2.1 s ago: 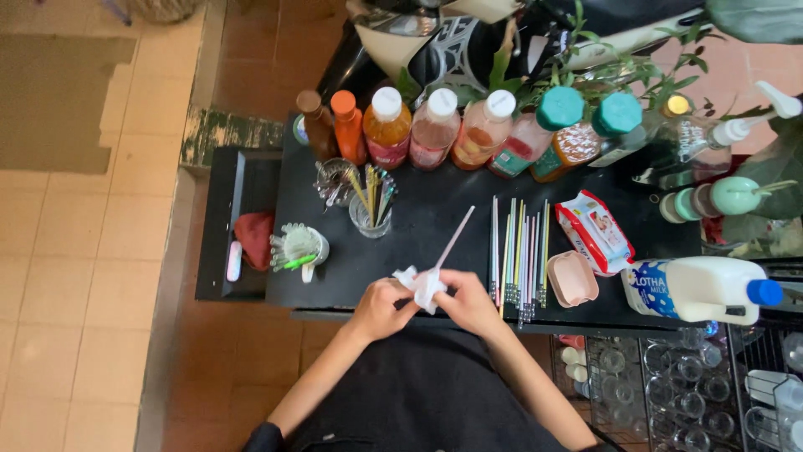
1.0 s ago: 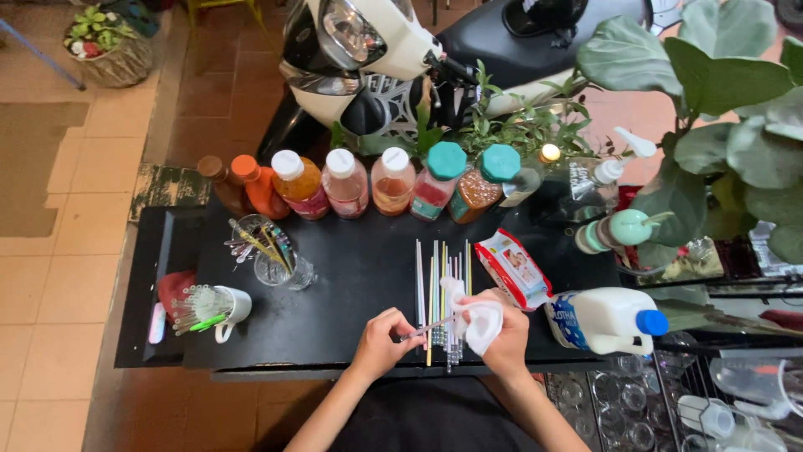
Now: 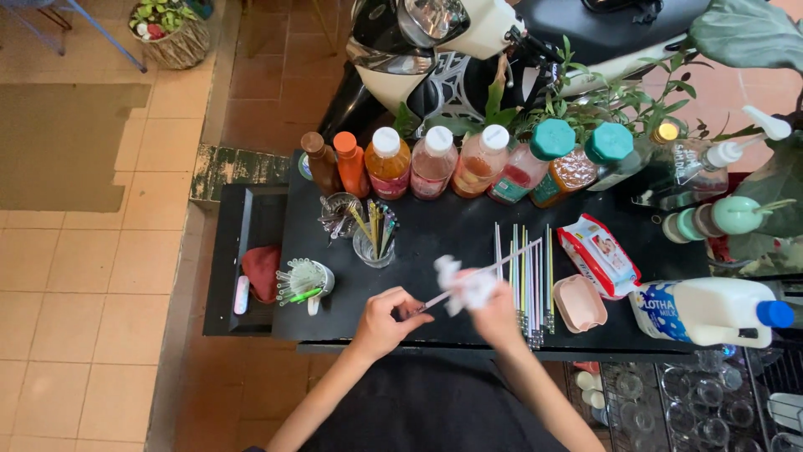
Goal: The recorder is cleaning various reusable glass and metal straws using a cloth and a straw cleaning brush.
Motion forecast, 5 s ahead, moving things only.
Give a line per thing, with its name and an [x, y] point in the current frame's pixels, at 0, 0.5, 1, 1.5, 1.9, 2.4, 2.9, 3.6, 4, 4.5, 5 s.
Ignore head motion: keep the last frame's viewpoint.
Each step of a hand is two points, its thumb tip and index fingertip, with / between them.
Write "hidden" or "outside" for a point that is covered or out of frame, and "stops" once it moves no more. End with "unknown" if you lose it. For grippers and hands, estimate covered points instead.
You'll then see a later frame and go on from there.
white cleaning wipe: [465, 285] [552, 314] [497, 287] [463, 316] [538, 267] [511, 278] [512, 297] [551, 282] [532, 280] [456, 323] [587, 287]
pale pink straw: [479, 274] [512, 307] [504, 296] [481, 273] [480, 293] [500, 282] [543, 289] [555, 279] [481, 284] [524, 313] [529, 292]
left hand: [429, 320]/[415, 311] [450, 315]/[454, 308] [473, 326]/[474, 318] [459, 331]/[457, 324] [435, 323]/[437, 312] [428, 308]/[431, 296] [457, 298]/[463, 291] [468, 290]/[470, 280] [397, 287]/[402, 280] [437, 322]/[438, 318] [456, 303]/[452, 292]
right hand: [461, 290]/[456, 280] [539, 305]/[537, 294] [503, 286]/[497, 281] [471, 312]/[461, 303] [539, 262]/[539, 252] [515, 285]/[510, 278] [518, 300]/[518, 290] [541, 288]/[544, 272] [528, 286]/[524, 277] [463, 325]/[465, 315] [593, 294]/[583, 279]

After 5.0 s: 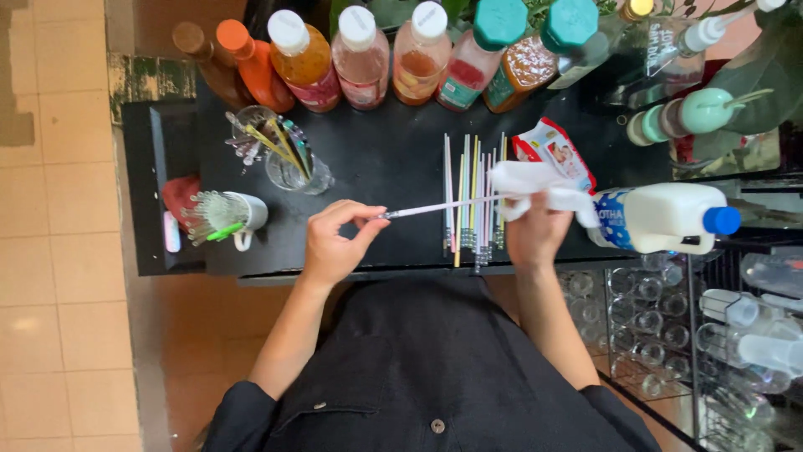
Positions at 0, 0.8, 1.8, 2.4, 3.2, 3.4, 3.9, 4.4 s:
white cleaning wipe: [540, 190] [441, 216] [452, 201] [449, 233] [461, 194] [525, 155] [393, 212] [497, 200]
pale pink straw: [470, 201] [496, 181] [441, 204] [471, 173] [496, 179] [435, 182] [428, 203] [463, 203]
left hand: [384, 222]/[379, 210] [407, 233]/[417, 249] [366, 232]/[362, 223] [450, 244]/[444, 238] [422, 222]/[415, 219] [353, 206]/[350, 206] [332, 238]/[326, 233] [372, 219]/[370, 213]
right hand: [544, 197]/[537, 181] [441, 219]/[440, 207] [452, 202]/[450, 191] [450, 232]/[450, 220] [463, 200]/[462, 187] [512, 158]/[508, 140] [396, 221]/[397, 204] [489, 200]/[477, 187]

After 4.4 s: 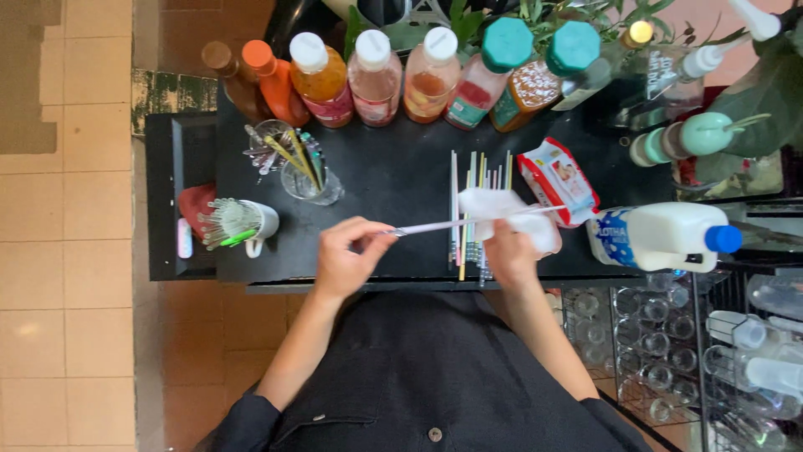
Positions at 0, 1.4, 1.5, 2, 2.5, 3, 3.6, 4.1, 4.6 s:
white cleaning wipe: [508, 217] [460, 222] [445, 226] [435, 237] [511, 197] [513, 231] [510, 212] [420, 237] [420, 229]
pale pink straw: [477, 220] [463, 201] stops
yellow straw: hidden hidden hidden [257, 179] [492, 212] [556, 226] [493, 231] [467, 214] [493, 210]
left hand: [390, 234]/[388, 228] [330, 154]/[302, 131] [326, 147]/[306, 126] [141, 231]/[156, 211] [422, 241]/[421, 239] [493, 249]/[492, 245] [451, 250]/[449, 249] [393, 255]/[395, 252] [390, 249]/[393, 250]
right hand: [500, 218]/[488, 205] [464, 227]/[455, 223] [448, 233]/[441, 228] [442, 247]/[426, 227] [510, 199]/[507, 190] [514, 236]/[512, 223] [518, 215]/[515, 207] [428, 246]/[423, 233] [432, 242]/[431, 228]

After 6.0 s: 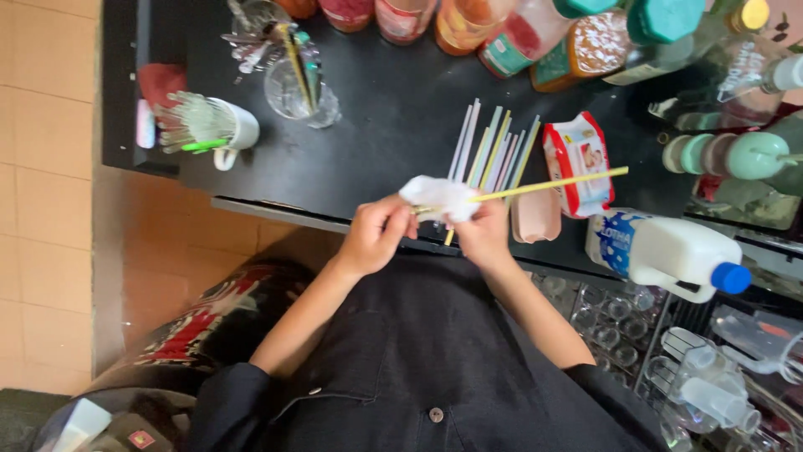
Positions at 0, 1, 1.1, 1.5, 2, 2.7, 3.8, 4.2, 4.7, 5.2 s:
white cleaning wipe: [439, 197] [418, 138] [453, 136] [380, 180] [546, 156] [569, 150] [341, 166] [582, 161] [519, 174] [487, 156]
yellow straw: [521, 190] [343, 142] [319, 143] [422, 124] [519, 169] [496, 170] [381, 127] [370, 105] [471, 139] [471, 139]
left hand: [409, 207]/[408, 222] [277, 180]/[282, 188] [253, 166]/[259, 176] [366, 200]/[368, 209] [423, 205]/[421, 208] [397, 185]/[391, 211] [313, 178]/[318, 181] [332, 170]/[330, 189] [431, 200]/[420, 201] [346, 51]/[327, 25]
right hand: [454, 205]/[454, 189] [419, 147]/[414, 138] [458, 148]/[452, 132] [394, 187]/[391, 180] [548, 167]/[543, 157] [588, 156]/[573, 139] [347, 178]/[344, 168] [583, 177]/[571, 156] [533, 183]/[526, 171] [497, 164]/[488, 150]

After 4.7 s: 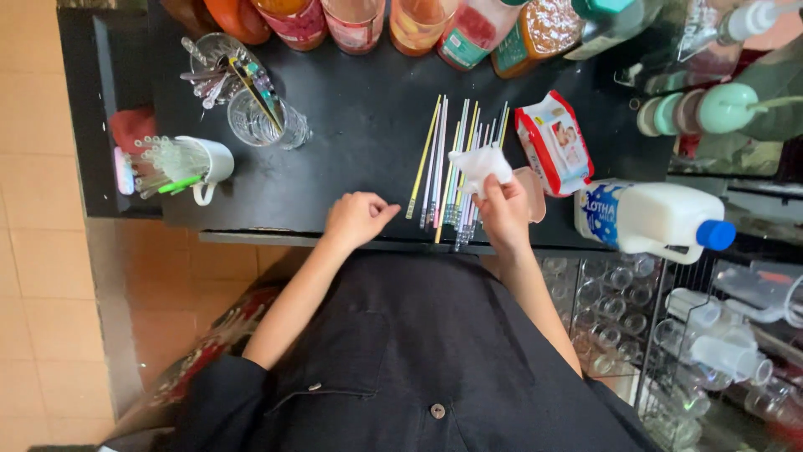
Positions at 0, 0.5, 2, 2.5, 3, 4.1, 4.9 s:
white cleaning wipe: [482, 167] [444, 154] [402, 166] [384, 185] [363, 179] [395, 171] [384, 147]
black straw: hidden hidden [397, 171] [389, 182] [389, 194] [416, 168] [420, 142]
left hand: [397, 205]/[387, 208] [269, 74]/[243, 50] [356, 178]/[359, 174] [368, 173]/[361, 167] [356, 174]/[356, 169] [383, 170]/[376, 166] [375, 163]/[367, 155]
right hand: [497, 175]/[488, 163] [454, 162]/[444, 149] [413, 170]/[411, 165] [389, 187]/[382, 179] [372, 194]/[365, 174] [412, 176]/[397, 165] [394, 163]/[390, 155]

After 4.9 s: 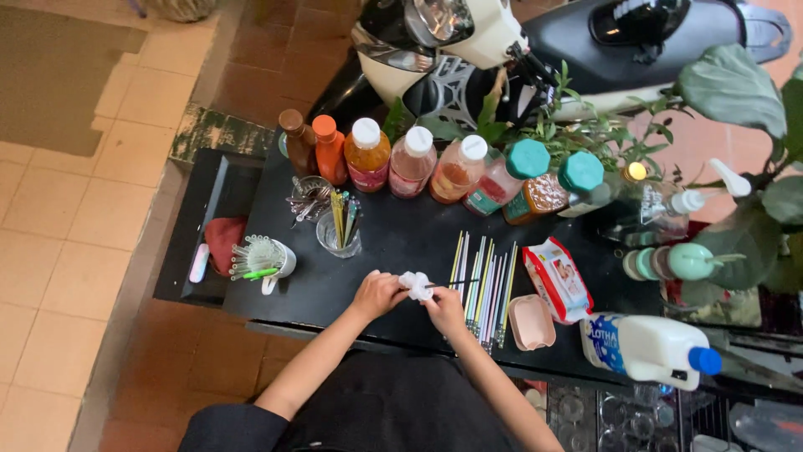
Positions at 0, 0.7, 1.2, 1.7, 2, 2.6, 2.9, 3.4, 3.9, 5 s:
white cleaning wipe: [417, 285] [396, 289] [432, 293] [423, 286] [449, 284] [384, 303] [392, 312] [422, 284] [447, 263] [412, 317]
black straw: [445, 284] [409, 284] [437, 298] [455, 289] [430, 291] [393, 307] [402, 308] [429, 286] [421, 272] [420, 312]
left hand: [407, 297]/[401, 290] [397, 298]/[391, 296] [412, 296]/[409, 295] [407, 292]/[406, 291] [405, 296]/[402, 291] [382, 301]/[381, 297] [384, 294]/[386, 291] [404, 287]/[402, 284] [395, 284]/[397, 280] [400, 293]/[395, 293]
right hand: [423, 298]/[420, 292] [403, 295]/[401, 289] [444, 295]/[434, 284] [438, 297]/[431, 284] [458, 288]/[449, 279] [397, 318]/[385, 299] [402, 315]/[395, 300] [429, 291]/[423, 278] [446, 275]/[444, 263] [419, 325]/[413, 309]

